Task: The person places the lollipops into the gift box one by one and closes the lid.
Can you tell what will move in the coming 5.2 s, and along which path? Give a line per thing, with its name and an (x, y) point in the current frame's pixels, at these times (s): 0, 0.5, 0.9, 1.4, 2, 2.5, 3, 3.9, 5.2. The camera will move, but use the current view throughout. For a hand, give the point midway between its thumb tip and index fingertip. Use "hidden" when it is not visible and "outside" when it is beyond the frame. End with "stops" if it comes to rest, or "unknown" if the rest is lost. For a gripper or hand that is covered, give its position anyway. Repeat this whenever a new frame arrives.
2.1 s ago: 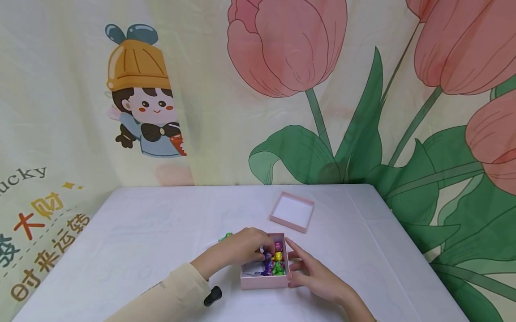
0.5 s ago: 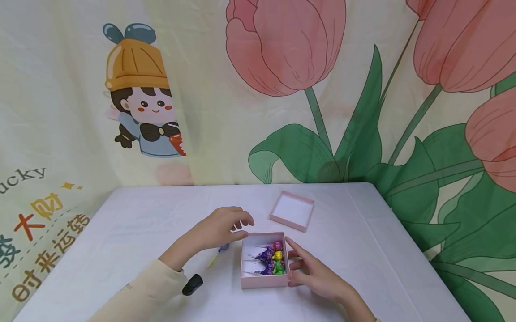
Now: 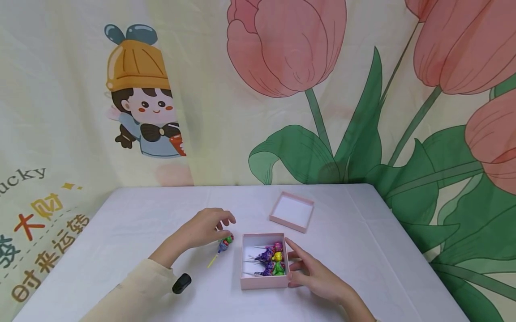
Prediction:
green-wrapped lollipop: (228, 240) (228, 240) (230, 236) (229, 236) (232, 229) (239, 229) (247, 230) (266, 239) (268, 260)
left hand: (220, 228) (220, 231) (221, 235) (220, 236) (223, 229) (229, 229) (237, 230) (256, 239) (257, 259)

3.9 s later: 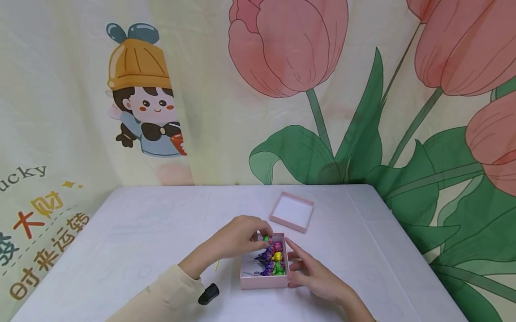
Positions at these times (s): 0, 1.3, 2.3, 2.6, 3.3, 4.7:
green-wrapped lollipop: (266, 239) (268, 260) stops
left hand: (256, 239) (257, 258) (253, 251) (239, 232) (215, 233) (214, 245)

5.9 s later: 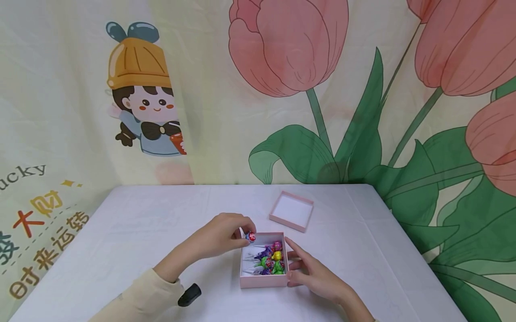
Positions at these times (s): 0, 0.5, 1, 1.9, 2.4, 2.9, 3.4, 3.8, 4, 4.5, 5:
blue and red lollipop with yellow stick: (251, 237) (267, 245) (269, 257) (268, 268) stops
left hand: (240, 238) (255, 245) (258, 257) (255, 267) (254, 268) (251, 254) (247, 224) (247, 210) (246, 208) (254, 207) (257, 206)
right hand: (270, 251) (271, 251) (271, 252) (271, 251) (271, 251) (271, 251) (280, 235) (294, 212) stops

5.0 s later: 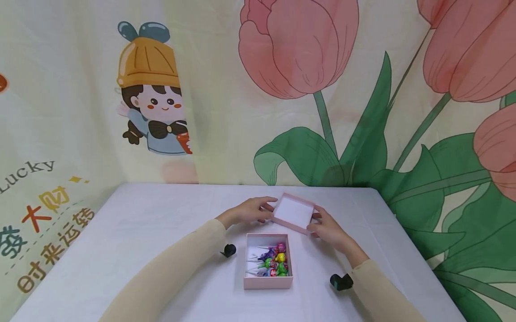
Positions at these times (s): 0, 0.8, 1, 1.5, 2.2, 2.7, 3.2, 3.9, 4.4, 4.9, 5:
pink gift box lid: (293, 213) (285, 212) (282, 211) (276, 204) (275, 204) (273, 208) (267, 209) (267, 209) (270, 208) stops
left hand: (262, 206) (255, 206) (252, 205) (245, 198) (242, 197) (239, 200) (234, 201) (233, 201) (236, 201) stops
right hand: (295, 214) (288, 212) (285, 211) (281, 204) (281, 202) stops

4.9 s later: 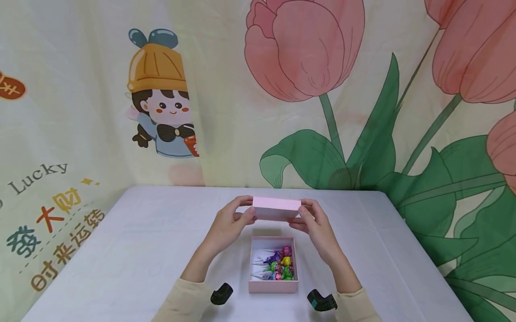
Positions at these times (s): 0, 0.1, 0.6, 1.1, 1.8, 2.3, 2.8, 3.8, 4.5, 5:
pink gift box lid: (276, 208) (275, 208) (274, 210) (274, 208) (274, 208) (274, 210) (274, 213) (275, 228) (275, 239) (273, 247)
left hand: (244, 203) (244, 204) (243, 205) (243, 206) (242, 206) (243, 207) (243, 210) (243, 223) (242, 235) (238, 242)
right hand: (283, 203) (283, 204) (282, 207) (282, 208) (279, 209) (281, 211) (280, 214) (281, 227) (282, 239) (281, 246)

